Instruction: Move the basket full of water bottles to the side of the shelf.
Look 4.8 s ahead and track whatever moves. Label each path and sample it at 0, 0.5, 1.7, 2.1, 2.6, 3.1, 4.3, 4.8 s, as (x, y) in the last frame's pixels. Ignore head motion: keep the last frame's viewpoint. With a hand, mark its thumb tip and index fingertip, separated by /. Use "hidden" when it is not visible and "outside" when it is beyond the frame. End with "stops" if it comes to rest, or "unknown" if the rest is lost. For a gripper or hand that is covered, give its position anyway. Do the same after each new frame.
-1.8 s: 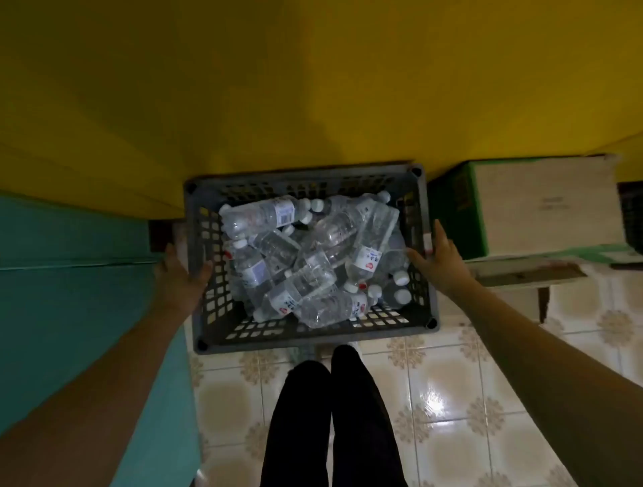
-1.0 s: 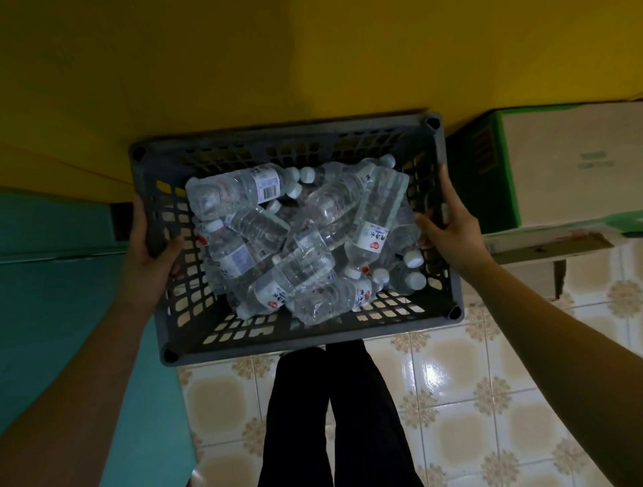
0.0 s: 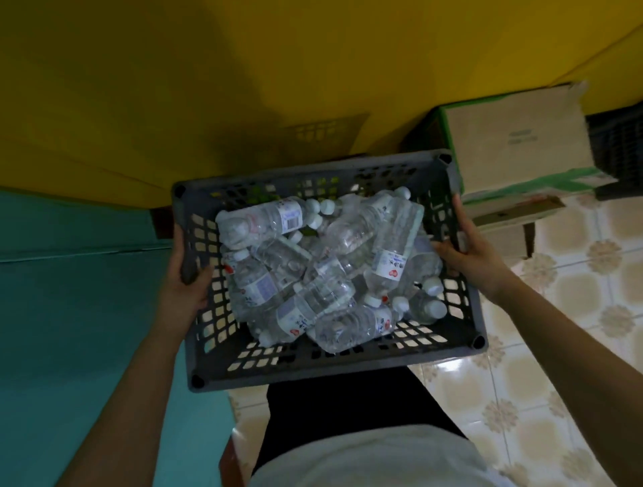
dark gray plastic basket of water bottles: (327, 271) outside outside outside outside outside outside outside
left hand: (210, 264)/(183, 223) (267, 371)/(228, 273) outside outside outside outside outside outside
right hand: (431, 245)/(453, 195) outside outside outside outside outside outside outside

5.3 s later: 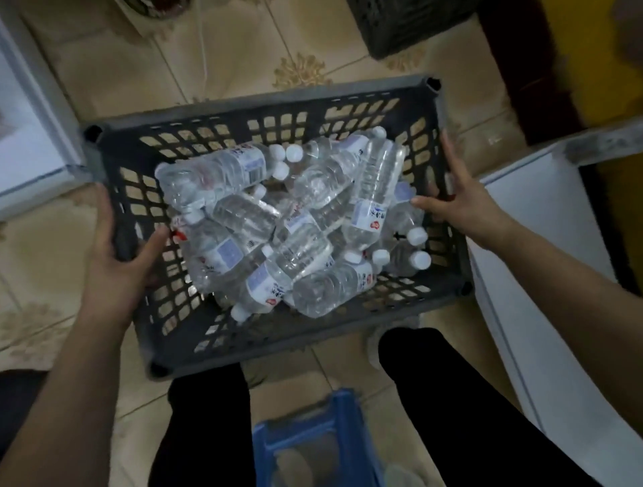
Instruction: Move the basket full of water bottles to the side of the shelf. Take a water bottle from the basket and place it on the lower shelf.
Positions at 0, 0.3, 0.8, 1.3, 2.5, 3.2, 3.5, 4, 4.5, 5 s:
dark gray plastic basket of water bottles: (286, 221) (307, 227) (310, 224) (312, 227) (327, 236) stops
clear water bottle with white cap: (282, 269) (282, 269) (282, 269) (282, 269) (282, 269) (321, 273) (323, 246) (352, 203) outside outside
left hand: (163, 224)/(96, 179) (210, 242)/(182, 217) (211, 256)/(179, 217) (216, 270)/(204, 277) (303, 296)/(287, 280) (307, 309)/(291, 295) (289, 274)/(287, 250) (305, 169)/(294, 158) outside unknown
right hand: (411, 201)/(443, 134) (414, 200)/(434, 149) (427, 200)/(444, 150) (432, 205)/(433, 193) (368, 244)/(376, 226) (347, 243)/(347, 226) (350, 218)/(365, 224) (382, 221)/(385, 183) outside/(631, 404) outside

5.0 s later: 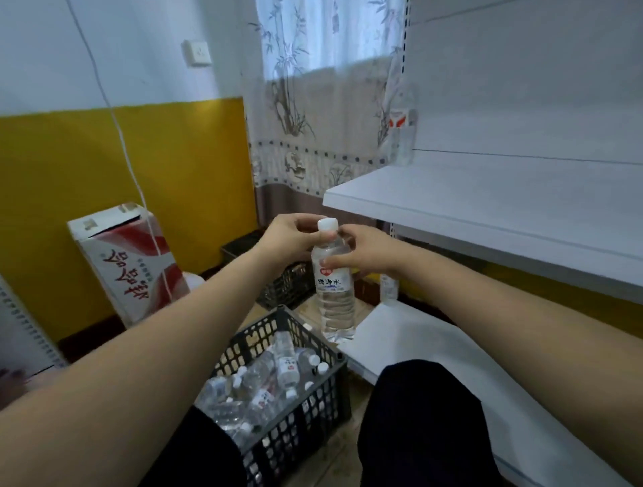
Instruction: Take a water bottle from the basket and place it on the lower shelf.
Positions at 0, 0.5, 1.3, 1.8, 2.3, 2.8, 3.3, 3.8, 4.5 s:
clear water bottle with white cap: (334, 281) (402, 285) (407, 291) (401, 283) stops
clear water bottle with white cap: (286, 362) (286, 362) (286, 362) (286, 362) (286, 362) (286, 362) (286, 362) (283, 361) (283, 288)
left hand: (335, 235)/(333, 225) (399, 323)/(390, 308) (365, 322)/(362, 308) (373, 317)/(372, 308) (370, 316)/(371, 306) (319, 314)/(320, 304) (285, 375)/(275, 377) (285, 359)/(279, 367) (269, 283)/(267, 270)
right hand: (321, 261)/(325, 238) (401, 268)/(414, 266) (405, 275)/(413, 276) (395, 268)/(402, 268) (393, 269)/(402, 272) (337, 281)/(342, 264) (288, 339)/(284, 321) (286, 348)/(283, 328) (290, 310)/(289, 285)

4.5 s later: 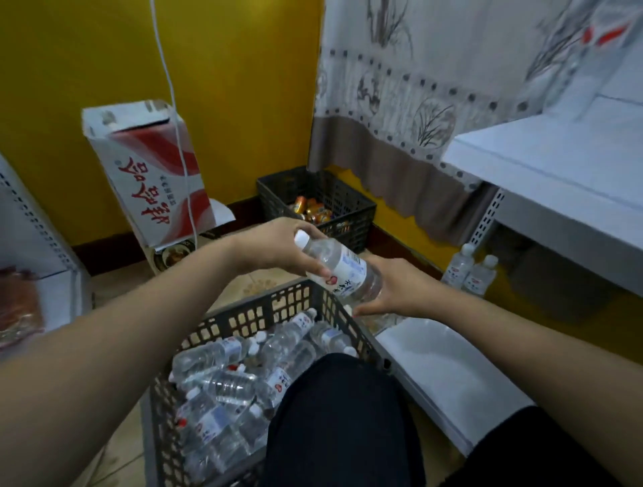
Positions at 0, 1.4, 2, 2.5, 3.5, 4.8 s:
clear water bottle with white cap: (340, 269) (493, 315) (501, 302) (497, 299) (497, 295) (502, 294)
left hand: (333, 273)/(329, 248) (516, 327)/(500, 315) (470, 340)/(461, 329) (438, 331)/(441, 315) (432, 313)/(432, 295) (280, 395)/(277, 398)
right hand: (351, 314)/(352, 271) (535, 270)/(537, 279) (505, 279)/(521, 283) (502, 276)/(516, 276) (496, 289)/(507, 288) (328, 358)/(340, 364)

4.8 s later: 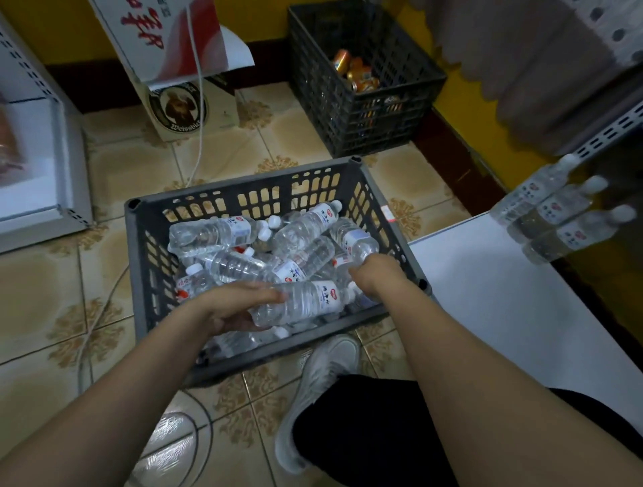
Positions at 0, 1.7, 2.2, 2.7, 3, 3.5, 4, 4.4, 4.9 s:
clear water bottle with white cap: (301, 301) outside outside outside (614, 265) (610, 257) (612, 259) (618, 260) (618, 260)
left hand: (292, 301)/(286, 297) (596, 307)/(625, 236) outside (555, 251)/(549, 231) (524, 252)/(519, 233) (518, 254)/(516, 231) (528, 250)/(524, 227) (552, 190)/(528, 182) (327, 292)/(319, 290)
right hand: (353, 265)/(365, 274) outside outside outside (635, 241)/outside (630, 230)/outside outside (611, 142)/(612, 155) (397, 205)/(401, 181)

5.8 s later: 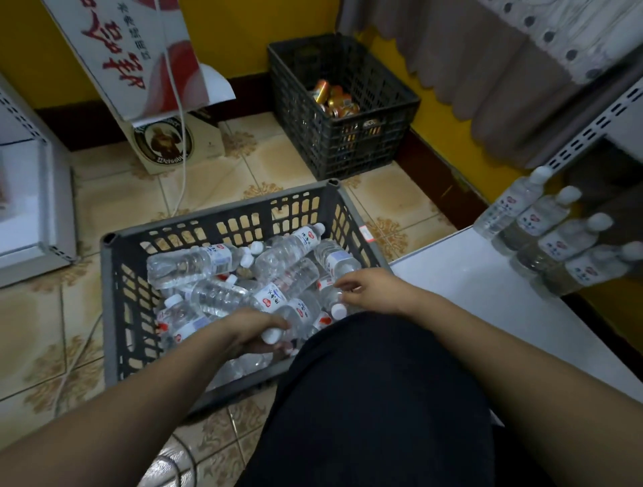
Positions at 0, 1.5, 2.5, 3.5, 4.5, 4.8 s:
clear water bottle with white cap: (294, 317) (620, 297) outside (624, 300) stops
left hand: (289, 329)/(282, 329) outside/(597, 261) (608, 352)/(587, 304) (527, 284)/(524, 260) (545, 308)/(550, 282) (542, 305)/(544, 283)
right hand: (338, 295)/(335, 282) (629, 305)/(610, 273) outside outside stops

